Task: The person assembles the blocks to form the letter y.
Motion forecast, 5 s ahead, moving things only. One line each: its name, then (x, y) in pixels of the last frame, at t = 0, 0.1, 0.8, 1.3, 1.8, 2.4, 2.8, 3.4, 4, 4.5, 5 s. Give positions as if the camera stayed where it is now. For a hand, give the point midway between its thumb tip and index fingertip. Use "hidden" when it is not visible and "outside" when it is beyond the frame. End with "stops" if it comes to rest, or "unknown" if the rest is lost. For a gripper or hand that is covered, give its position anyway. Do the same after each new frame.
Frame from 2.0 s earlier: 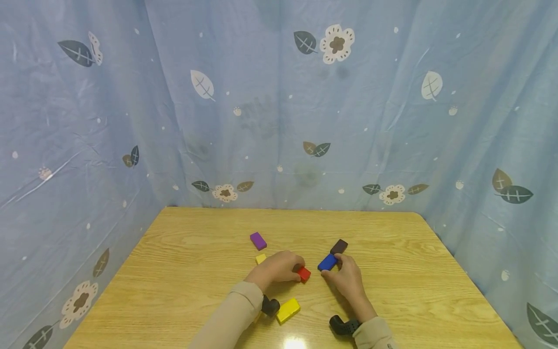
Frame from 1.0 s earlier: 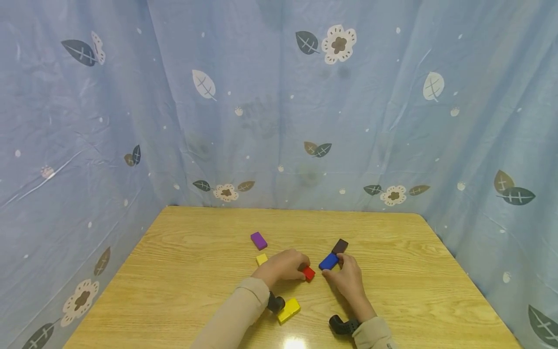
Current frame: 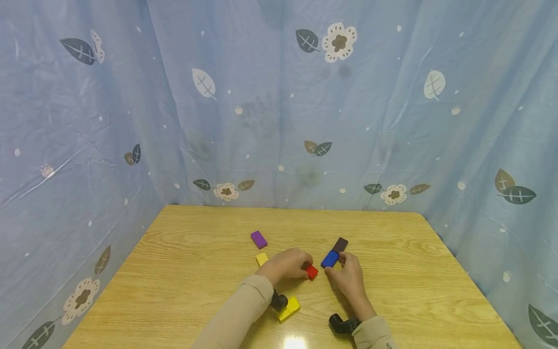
left hand: (311, 275) (311, 275) (313, 274) (315, 274) (316, 273) (318, 273) (319, 273) (320, 274) (318, 269) (308, 261) (285, 250)
right hand: (336, 263) (336, 263) (336, 262) (339, 260) (340, 256) (337, 252) (336, 252) unknown

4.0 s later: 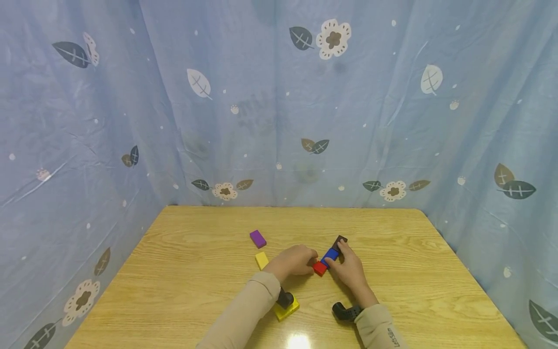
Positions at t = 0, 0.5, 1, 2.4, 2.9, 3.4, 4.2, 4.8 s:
pale yellow block: (262, 260) (262, 260) (262, 260) (262, 260) (262, 262) (261, 261) (275, 251) (294, 241)
left hand: (317, 268) (307, 259) (283, 249) (264, 263) (264, 263) (262, 262) (275, 251) (293, 242)

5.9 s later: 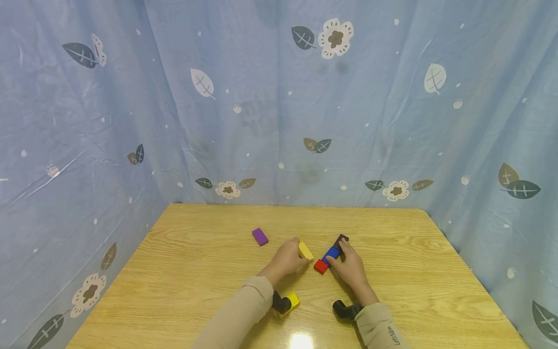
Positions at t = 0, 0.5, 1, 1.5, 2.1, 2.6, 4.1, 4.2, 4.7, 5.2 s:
left hand: (307, 256) (309, 259) (310, 260) (311, 263) (311, 265) (302, 256) (260, 236) stops

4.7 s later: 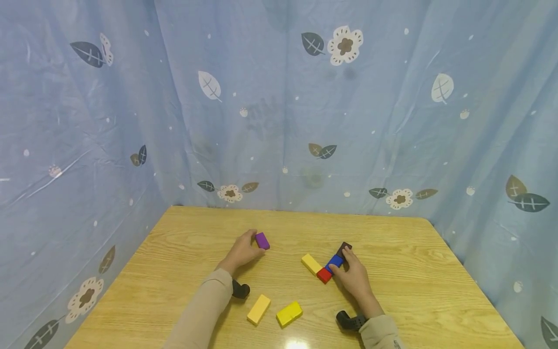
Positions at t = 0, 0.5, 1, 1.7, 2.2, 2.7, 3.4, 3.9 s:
purple block: (262, 240) (263, 242) (262, 241) (269, 238) (278, 238) (290, 238) (296, 243) (297, 246)
left hand: (261, 241) (262, 242) (262, 242) (270, 240) (280, 241) (292, 241) (298, 245) (299, 248)

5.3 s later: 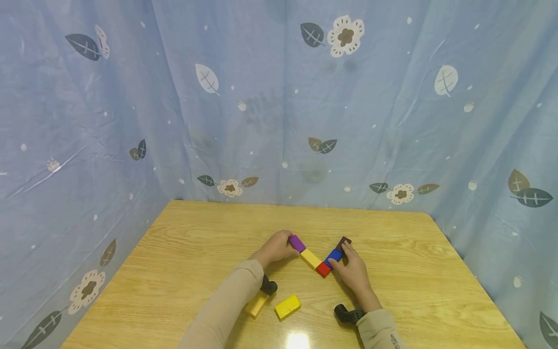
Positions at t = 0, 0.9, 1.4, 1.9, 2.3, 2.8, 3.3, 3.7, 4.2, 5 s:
bright yellow block: (288, 306) (288, 306) (288, 306) (288, 306) (288, 306) (288, 306) (288, 306) (290, 306) (294, 308) (306, 294)
left hand: (299, 248) (298, 246) (294, 245) (301, 277) (295, 296) (291, 309) (290, 310) (292, 309) (294, 310) (307, 295)

